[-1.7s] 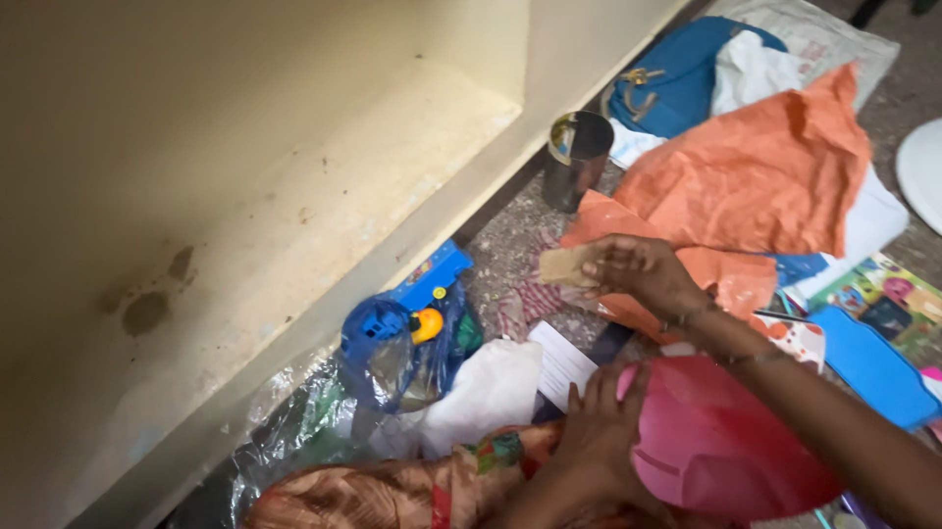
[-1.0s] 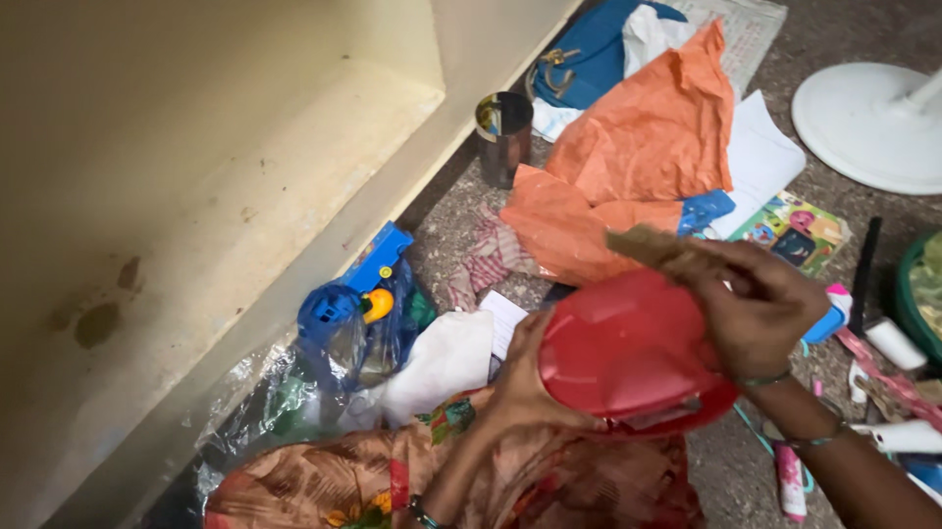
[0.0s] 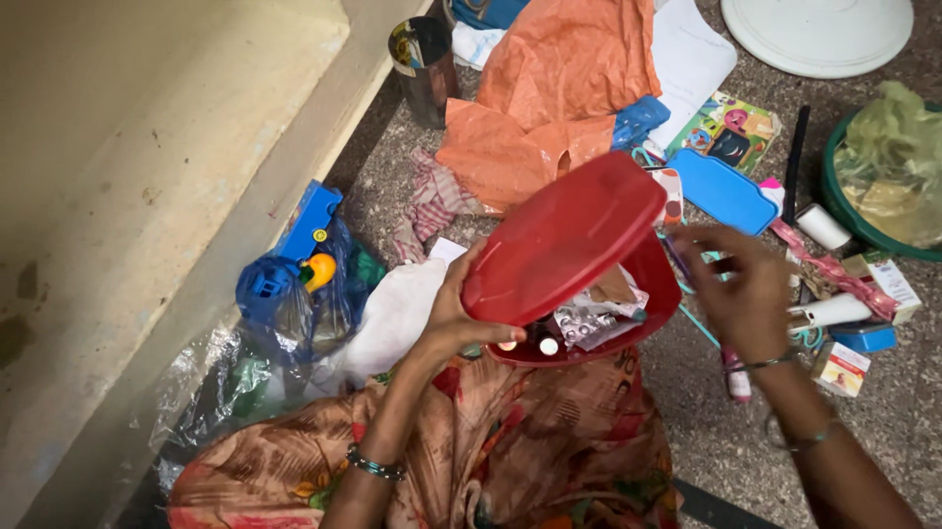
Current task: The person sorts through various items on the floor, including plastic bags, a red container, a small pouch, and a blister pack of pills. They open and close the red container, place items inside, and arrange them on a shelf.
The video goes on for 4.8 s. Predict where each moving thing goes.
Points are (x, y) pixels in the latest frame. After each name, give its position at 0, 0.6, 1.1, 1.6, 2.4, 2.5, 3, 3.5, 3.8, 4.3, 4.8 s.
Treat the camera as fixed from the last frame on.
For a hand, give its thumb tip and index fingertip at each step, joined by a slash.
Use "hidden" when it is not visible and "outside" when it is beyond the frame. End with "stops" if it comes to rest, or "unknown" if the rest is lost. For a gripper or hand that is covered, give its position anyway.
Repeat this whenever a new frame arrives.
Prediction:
red plastic container: (596, 312) (580, 306) (585, 305) (589, 310) (591, 317) (590, 313) (540, 270) outside hidden hidden hidden
red oval lid: (564, 238) (578, 290) (583, 293) (586, 299) (589, 307) (588, 305) (540, 253) outside hidden hidden hidden
left hand: (520, 341)/(484, 242) (509, 305)/(478, 251) (527, 316)/(484, 295) (540, 339)/(482, 286) (510, 307)/(493, 286) (517, 317)/(489, 291) (472, 285)/(430, 277) outside unknown
right hand: (682, 251)/(676, 238) (650, 292)/(675, 242) (663, 300)/(682, 258) (681, 296)/(678, 279) (676, 294)/(666, 287) (674, 292)/(664, 283) (619, 193)/(603, 188) outside unknown

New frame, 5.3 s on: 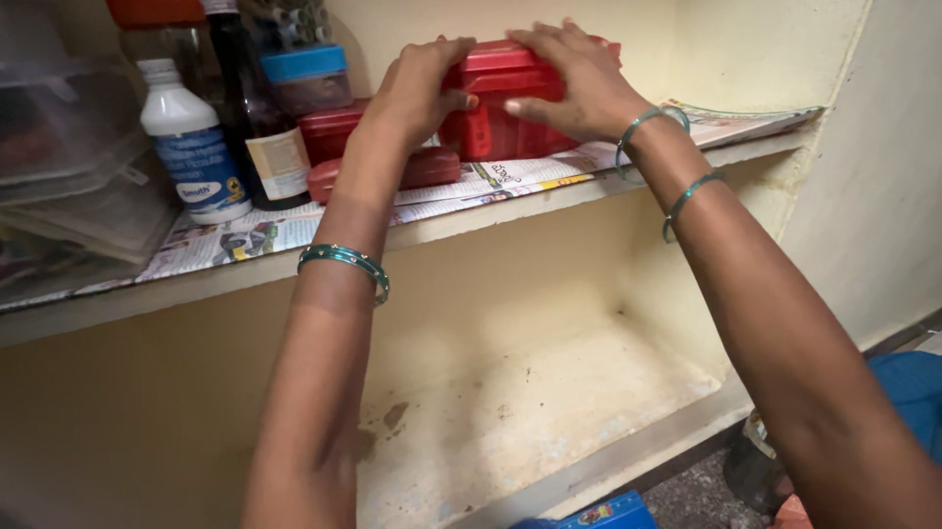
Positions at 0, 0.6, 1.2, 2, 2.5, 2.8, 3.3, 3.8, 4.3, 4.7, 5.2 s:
red oval lid: (523, 54) (520, 65) (508, 64) (525, 75) hidden hidden hidden hidden hidden hidden hidden
small orange plastic bag: (792, 514) (792, 514) (792, 514) (792, 514) (792, 514) (792, 514) (792, 514) outside outside outside outside
left hand: (470, 100)/(469, 40) (478, 105)/(459, 68) (446, 107)/(443, 51) (470, 132)/(470, 74) unknown
right hand: (522, 113)/(518, 34) (503, 102)/(494, 51) (524, 105)/(510, 50) (590, 122)/(601, 64) (776, 338)/(759, 305) (918, 492)/(908, 473) outside outside outside outside outside

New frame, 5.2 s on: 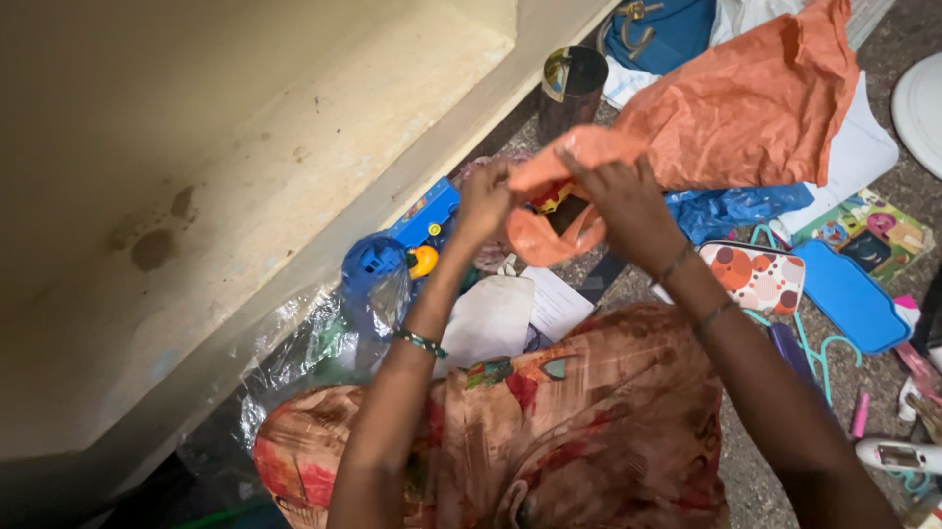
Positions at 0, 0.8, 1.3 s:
small orange plastic bag: (567, 194) (484, 184) (490, 173)
left hand: (509, 191)/(519, 179) (420, 119)/(427, 146) (465, 168)/(446, 131)
right hand: (600, 206)/(563, 149) (626, 219)/(618, 208) (583, 240)/(575, 219)

